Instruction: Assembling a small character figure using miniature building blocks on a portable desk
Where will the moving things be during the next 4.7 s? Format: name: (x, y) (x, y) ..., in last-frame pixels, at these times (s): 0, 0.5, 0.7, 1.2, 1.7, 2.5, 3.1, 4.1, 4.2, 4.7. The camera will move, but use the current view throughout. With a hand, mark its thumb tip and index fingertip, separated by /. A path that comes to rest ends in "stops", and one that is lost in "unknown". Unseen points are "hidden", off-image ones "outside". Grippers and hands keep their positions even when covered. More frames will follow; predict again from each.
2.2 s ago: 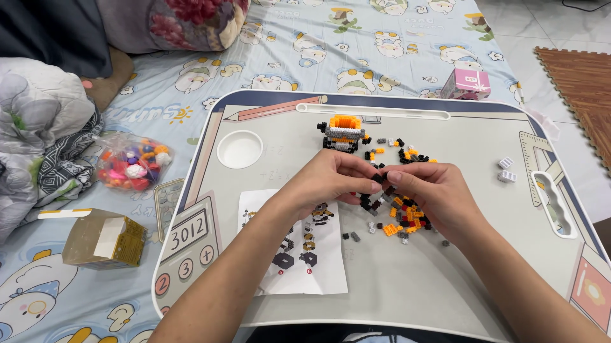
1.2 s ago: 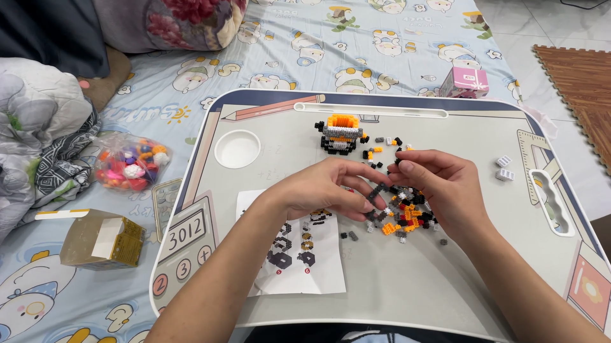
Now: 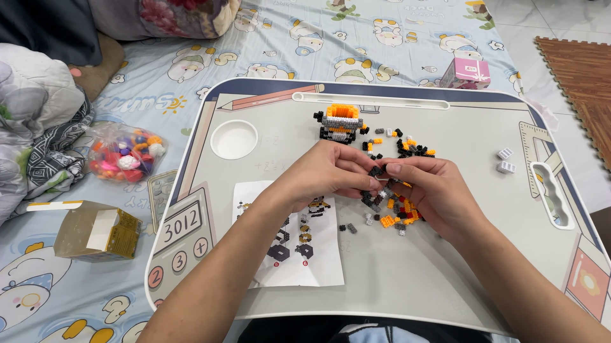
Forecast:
black and grey ring of mini blocks: (376, 187) (378, 185) (378, 185) (378, 185) (377, 185) (357, 180) (355, 179) (346, 195) (347, 194) (347, 188)
left hand: (375, 188)/(378, 173) (376, 186)/(379, 172) (375, 187)/(379, 173) (376, 186)/(381, 172) (376, 185)/(381, 168) (375, 172)/(371, 166) (372, 165)/(367, 167) (368, 188)/(365, 188) (366, 188)/(365, 188) (366, 174)/(365, 180)
right hand: (388, 168)/(379, 163) (388, 166)/(381, 163) (387, 168)/(381, 164) (387, 166)/(382, 162) (385, 167)/(380, 161) (377, 181)/(380, 162) (375, 185)/(373, 168) (406, 156)/(400, 148) (403, 158)/(397, 152) (395, 164)/(389, 163)

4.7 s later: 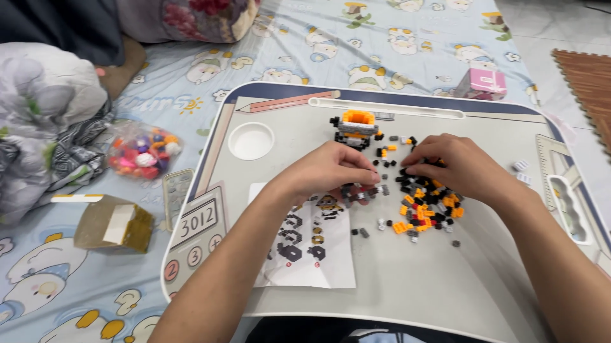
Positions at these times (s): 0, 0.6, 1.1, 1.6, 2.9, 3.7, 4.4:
black and grey ring of mini blocks: (361, 191) (361, 190) (361, 189) (364, 190) (376, 189) stops
left hand: (381, 179)/(379, 184) (382, 177)/(379, 182) (380, 177)/(376, 182) (383, 179)/(378, 185) (389, 188)/(386, 190) stops
right hand: (409, 171)/(402, 170) (425, 179)/(415, 177) (404, 184)/(397, 185) (407, 181)/(399, 174) (401, 177)/(396, 176) (403, 180)/(399, 179) (402, 177)/(401, 178)

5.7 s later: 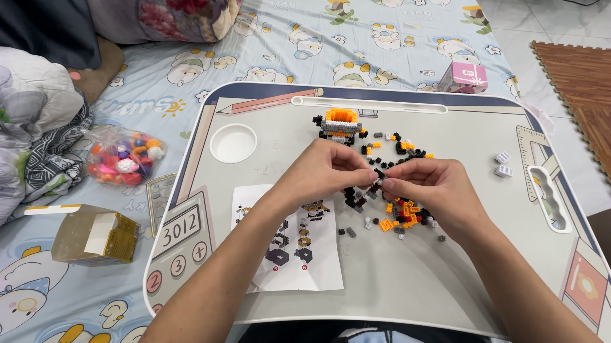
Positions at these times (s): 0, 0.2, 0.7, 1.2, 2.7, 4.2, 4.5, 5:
black and grey ring of mini blocks: (364, 189) (365, 187) (370, 183) (372, 186) (377, 186) (370, 181) (369, 184) (364, 184)
left hand: (375, 179)/(373, 178) (375, 177)/(375, 176) (377, 171)/(378, 169) (374, 175)/(378, 173) (379, 179)/(382, 171) (363, 189)/(357, 183) (358, 191)/(354, 186) (357, 177)/(362, 169)
right hand: (388, 189)/(386, 178) (386, 187)/(385, 176) (393, 175)/(389, 170) (390, 177)/(386, 168) (393, 177)/(391, 167) (390, 169)/(387, 173) (387, 174)/(386, 177) (383, 185)/(377, 167)

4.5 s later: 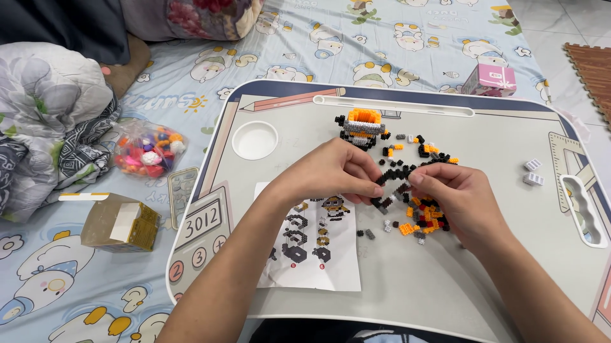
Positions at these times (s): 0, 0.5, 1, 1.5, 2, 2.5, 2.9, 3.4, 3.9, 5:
black and grey ring of mini blocks: (393, 187) (389, 186) (401, 152) (399, 109) (382, 129) (371, 132) (367, 131) (370, 130) stops
orange, white and black block figure: (362, 128) (362, 128) (362, 128) (362, 127) (371, 141) (362, 143) (358, 140) (362, 140) stops
left hand: (384, 193)/(379, 188) (383, 179)/(388, 171) (363, 124)/(369, 133) (367, 153)/(356, 97) (357, 159)/(362, 129) (362, 163)/(363, 126) (350, 152)/(359, 123) (350, 157)/(362, 117) stops
right hand: (412, 177)/(411, 180) (408, 188)/(403, 169) (402, 170)/(403, 138) (398, 126)/(404, 95) (387, 144)/(387, 113) (377, 147)/(379, 116) (377, 144)/(377, 120) stops

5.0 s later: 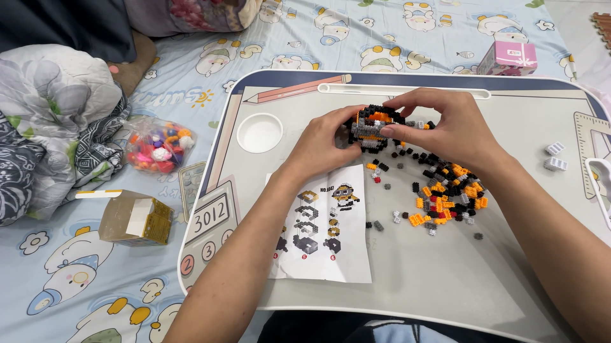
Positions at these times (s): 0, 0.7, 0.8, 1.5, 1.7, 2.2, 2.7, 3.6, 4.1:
black and grey ring of mini blocks: (378, 118) (374, 119) (374, 120) (383, 128) (384, 127) (379, 128) (379, 128) (379, 130) (392, 116)
orange, white and black block figure: (369, 131) (366, 132) (366, 133) (371, 140) (371, 139) (367, 139) (368, 140) (371, 142) (372, 143)
left hand: (355, 148)/(369, 106) (351, 147)/(363, 108) (352, 150)/(363, 113) (362, 156)/(371, 118) (360, 157)/(370, 119) (358, 158)/(366, 121) (359, 157)/(366, 122) (359, 162)/(367, 125) (357, 163)/(368, 124)
right hand: (386, 131)/(387, 104) (384, 132)/(383, 106) (384, 135)/(382, 108) (390, 142)/(390, 116) (388, 141)/(389, 116) (385, 142)/(386, 119) (386, 141)/(385, 117) (387, 143)/(385, 115) (396, 133)/(397, 105)

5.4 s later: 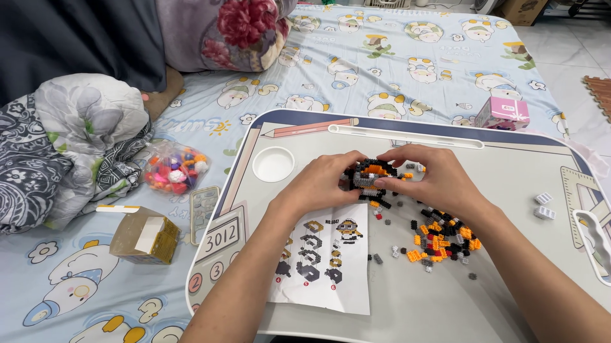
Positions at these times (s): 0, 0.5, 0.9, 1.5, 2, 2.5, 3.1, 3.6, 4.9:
black and grey ring of mini blocks: (373, 171) (374, 172) (375, 173) (396, 138) (408, 154) (419, 148) (420, 162) (428, 161) (423, 161)
orange, white and black block figure: (368, 182) (369, 182) (370, 185) (397, 162) (411, 180) (418, 180) (418, 194) (427, 196) (425, 198)
left hand: (356, 195)/(366, 164) (361, 196)/(367, 163) (374, 168)/(366, 175) (395, 188)/(393, 146) (413, 209)/(410, 140) (415, 208)/(403, 124) (426, 229)/(419, 151) (433, 234)/(429, 147) (435, 234)/(423, 150)
right hand: (381, 184)/(381, 158) (380, 185)/(382, 158) (376, 186)/(378, 159) (405, 191)/(411, 130) (419, 212)/(424, 166) (440, 212)/(451, 132) (425, 228)/(444, 168) (434, 229)/(448, 151) (441, 233)/(448, 148)

